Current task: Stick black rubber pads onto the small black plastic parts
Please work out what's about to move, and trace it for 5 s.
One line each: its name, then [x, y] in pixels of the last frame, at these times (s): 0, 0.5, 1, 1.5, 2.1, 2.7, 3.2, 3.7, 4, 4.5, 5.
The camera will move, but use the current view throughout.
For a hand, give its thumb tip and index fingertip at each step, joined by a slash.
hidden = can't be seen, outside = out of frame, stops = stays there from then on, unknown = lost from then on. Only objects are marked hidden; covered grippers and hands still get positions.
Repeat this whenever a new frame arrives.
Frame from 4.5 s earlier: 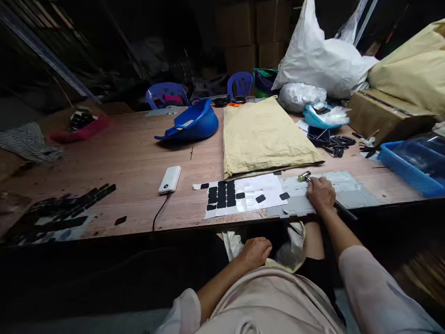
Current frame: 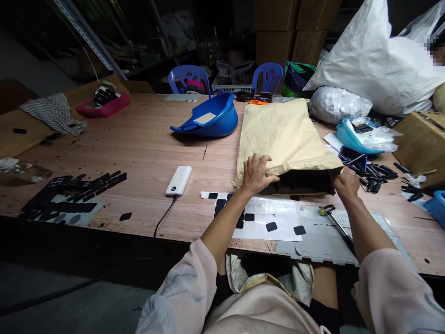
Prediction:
small mallet with yellow tip and black handle: [341, 231] [341, 231] [341, 231] [343, 237] [329, 263] [304, 263] [301, 265] [341, 258] [339, 256] [339, 255] [342, 258]
yellow woven sack: [284, 142] [279, 144] [283, 147] [281, 152] stops
small black plastic part: hidden hidden [264, 213] [258, 221] [280, 230] [279, 231] [278, 231] [281, 230] [280, 268] [268, 268] hidden
left hand: [270, 175]/[268, 162] [243, 182]/[245, 171] unknown
right hand: [333, 171]/[334, 172] [318, 147]/[315, 149] [324, 178]/[322, 175] [334, 228]/[337, 222] [328, 262]/[323, 255] [309, 270]/[298, 245] [310, 268]/[299, 246] [338, 241]/[334, 229] [333, 240]/[331, 228] stops

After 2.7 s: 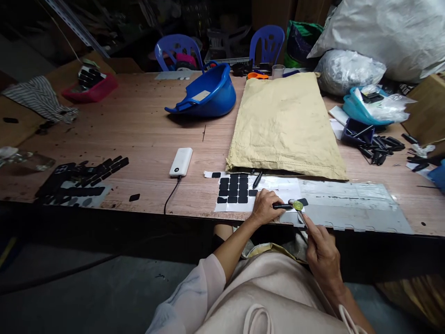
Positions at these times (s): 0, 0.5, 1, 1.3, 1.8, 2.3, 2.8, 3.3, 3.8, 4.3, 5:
small mallet with yellow tip and black handle: [307, 226] [305, 229] [343, 223] [341, 221] [341, 221] [344, 223] [348, 228] [304, 232] [309, 232] [344, 223] [344, 222]
small black plastic part: [282, 206] [281, 206] [284, 205] [284, 237] [272, 238] hidden hidden hidden hidden hidden hidden
small black plastic part: [257, 180] [257, 180] [257, 180] [257, 180] [257, 180] [258, 184] [287, 206] [284, 206] [286, 206] [286, 207] hidden
left hand: [284, 210]/[284, 206] [284, 210]/[283, 207] [285, 209]/[282, 204] [286, 240]/[284, 235] [276, 236]/[277, 233] [258, 188]/[257, 187] [284, 209]/[284, 205] [284, 209]/[284, 206] [284, 210]/[284, 206] [286, 210]/[284, 206] [275, 238]/[272, 240]
right hand: [311, 236]/[301, 215] [312, 235]/[301, 216] [339, 212]/[336, 202] [334, 211]/[333, 201] [334, 213]/[334, 201] [335, 213]/[335, 203] [341, 232]/[337, 223] [307, 239]/[300, 221] [314, 240]/[308, 222] [343, 224]/[344, 212] [339, 224]/[342, 211]

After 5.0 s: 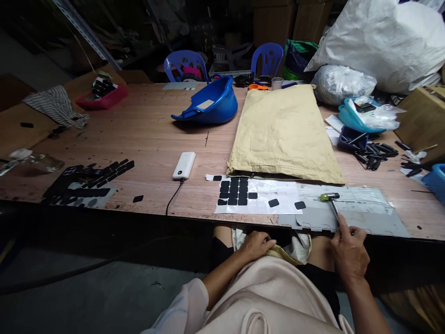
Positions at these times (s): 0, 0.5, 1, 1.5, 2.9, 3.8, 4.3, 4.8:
small mallet with yellow tip and black handle: [340, 223] [340, 222] [338, 223] [340, 227] [336, 226] [333, 226] stops
small black plastic part: hidden hidden [264, 193] [285, 206] [287, 206] [264, 239] hidden hidden
left hand: [275, 242]/[271, 244] [260, 186]/[259, 186] [263, 197]/[262, 196] [282, 209]/[282, 206] [284, 210]/[285, 205] [266, 244]/[267, 239] [270, 185]/[272, 182] [265, 161]/[266, 161]

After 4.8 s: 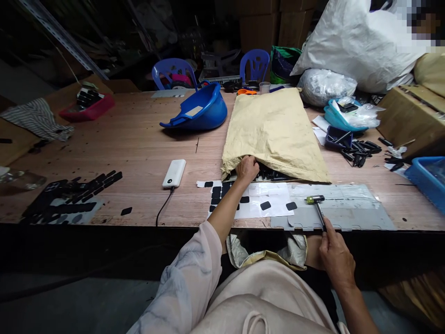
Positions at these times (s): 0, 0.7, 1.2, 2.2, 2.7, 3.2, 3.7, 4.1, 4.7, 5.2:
small mallet with yellow tip and black handle: [324, 225] [324, 226] [328, 228] [298, 229] [323, 226] stops
left hand: [255, 164]/[257, 164] [277, 207]/[277, 204] [278, 213]/[277, 205] [278, 211]/[279, 207] [279, 211]/[279, 207] [279, 207]/[278, 206] [267, 247]/[269, 243] [269, 203]/[272, 201] [260, 168]/[260, 167] [251, 171]/[249, 169]
right hand: [324, 232]/[324, 217] [323, 232]/[324, 217] [321, 233]/[325, 220] [298, 244]/[296, 224] [320, 236]/[321, 219] [325, 234]/[327, 219] stops

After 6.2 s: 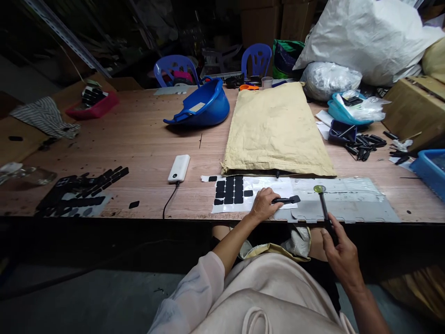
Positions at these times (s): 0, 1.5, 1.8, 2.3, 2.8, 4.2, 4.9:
small mallet with yellow tip and black handle: [327, 218] [327, 219] [327, 219] [326, 220] [325, 220] [302, 220] [300, 220]
small black plastic part: [281, 200] [281, 199] [280, 199] [264, 233] hidden hidden hidden
small black plastic part: hidden hidden hidden hidden [274, 172] [279, 199] [279, 199]
left hand: [279, 203]/[280, 200] [279, 203]/[279, 199] [280, 203]/[280, 200] [267, 240]/[267, 236] [279, 176]/[274, 174] [279, 203]/[280, 198] [280, 204]/[280, 199]
right hand: [322, 229]/[326, 213] [325, 228]/[327, 213] [324, 227]/[325, 212] [323, 228]/[325, 212] [323, 228]/[325, 212] [305, 235]/[301, 217] [304, 236]/[300, 217]

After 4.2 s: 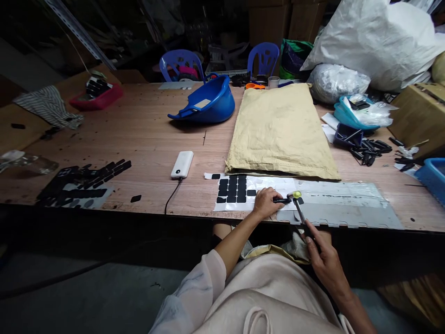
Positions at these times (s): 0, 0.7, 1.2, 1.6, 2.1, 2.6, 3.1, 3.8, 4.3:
small mallet with yellow tip and black handle: [305, 223] [303, 222] [335, 220] stops
small black plastic part: [282, 200] [282, 201] [281, 199] [282, 196] [282, 240] hidden hidden hidden hidden
left hand: [282, 205]/[282, 200] [282, 205]/[283, 200] [283, 203]/[283, 199] [278, 195]/[279, 201] [279, 242]/[279, 237] [270, 201]/[273, 203] [232, 170]/[233, 165] [239, 176]/[239, 178] [282, 204]/[283, 200]
right hand: [307, 238]/[304, 220] [306, 239]/[303, 220] [333, 229]/[335, 216] stops

